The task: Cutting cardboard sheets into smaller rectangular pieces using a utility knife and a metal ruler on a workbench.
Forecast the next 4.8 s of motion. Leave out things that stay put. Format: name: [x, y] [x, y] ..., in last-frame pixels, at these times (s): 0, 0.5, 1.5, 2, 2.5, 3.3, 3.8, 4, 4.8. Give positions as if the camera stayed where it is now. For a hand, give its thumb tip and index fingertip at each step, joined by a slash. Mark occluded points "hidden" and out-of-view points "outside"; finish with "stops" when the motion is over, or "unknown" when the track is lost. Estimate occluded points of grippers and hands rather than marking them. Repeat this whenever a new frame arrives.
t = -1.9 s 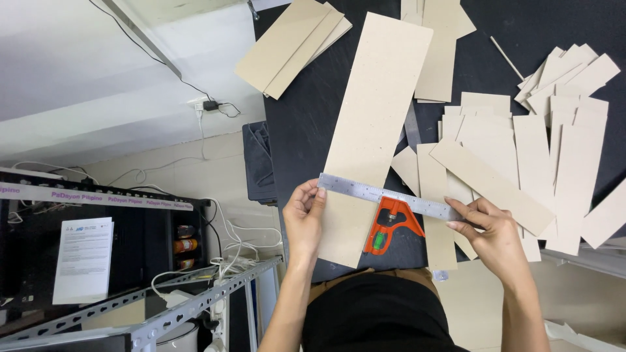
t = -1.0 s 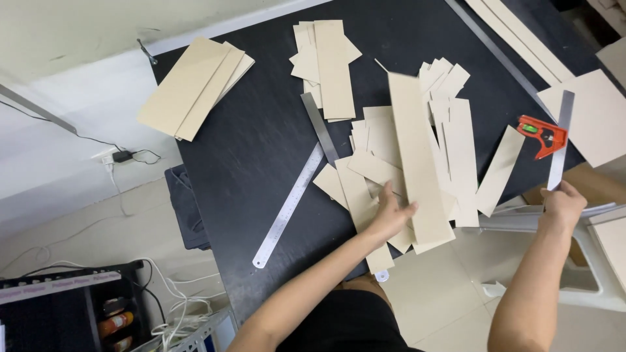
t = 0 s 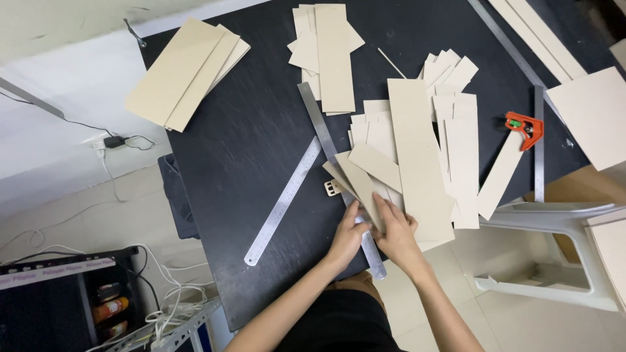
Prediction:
long cardboard strip: [420, 160] [460, 146] [495, 123] [476, 125] stops
bunch of narrow cardboard strips: [367, 178] [448, 162] [481, 146] [471, 151] stops
thick stack of cardboard rectangles: [376, 129] [376, 129] [376, 129] [391, 176] [380, 172] [374, 147] [215, 195] [235, 179] [233, 176]
left hand: [371, 228]/[363, 196] [370, 248]/[375, 226] [387, 244]/[397, 212] [367, 237]/[357, 196] [387, 233]/[371, 207] [323, 211]/[294, 191] [202, 219]/[152, 205] [216, 204]/[182, 192] [214, 196]/[180, 177]
right hand: [375, 235]/[374, 195] [441, 190]/[451, 167] [473, 149]/[474, 139] [404, 197]/[425, 191] [397, 159]/[419, 173] [390, 172]/[399, 151] [270, 179]/[266, 158] [278, 168]/[286, 127] [280, 161]/[276, 128]

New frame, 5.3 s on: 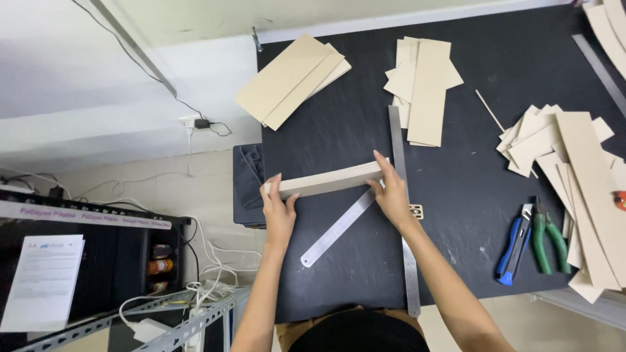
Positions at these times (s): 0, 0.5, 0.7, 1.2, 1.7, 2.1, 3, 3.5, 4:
thick stack of cardboard rectangles: [328, 180] [333, 219] [333, 238] [323, 236] [323, 233] stops
left hand: [295, 192]/[278, 171] [294, 198]/[292, 172] [302, 207]/[300, 177] [334, 238]/[308, 211] stops
right hand: [368, 176]/[374, 148] [369, 258]/[370, 241] [363, 283]/[372, 273] [345, 266]/[348, 255] [337, 255]/[337, 241] [348, 245]/[346, 233] [340, 253]/[347, 240] [338, 251]/[340, 242] [342, 246]/[340, 241]

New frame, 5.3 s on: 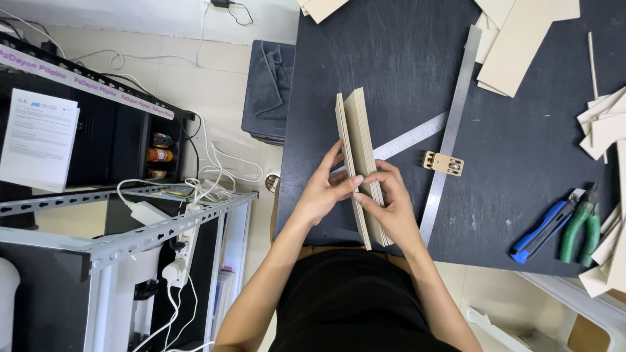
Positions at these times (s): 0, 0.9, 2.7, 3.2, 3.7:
thick stack of cardboard rectangles: [365, 168] [379, 166] outside outside outside
right hand: [356, 198]/[366, 183] [375, 190]/[366, 168] outside outside outside

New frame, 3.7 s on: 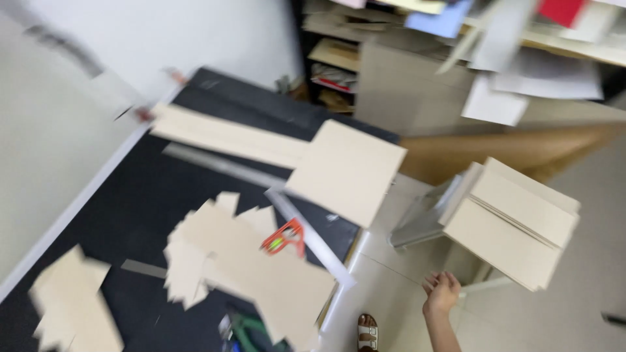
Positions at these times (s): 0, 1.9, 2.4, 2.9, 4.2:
thin stack of cardboard rectangles: hidden hidden hidden outside [24, 274]
pile of mixed cardboard offcuts: [73, 303] [93, 288] [82, 301] [197, 290] [118, 326]
right hand: [442, 275]/[446, 272] [43, 305]/[66, 270] [49, 318]/[82, 278] [148, 295]/[165, 249] outside

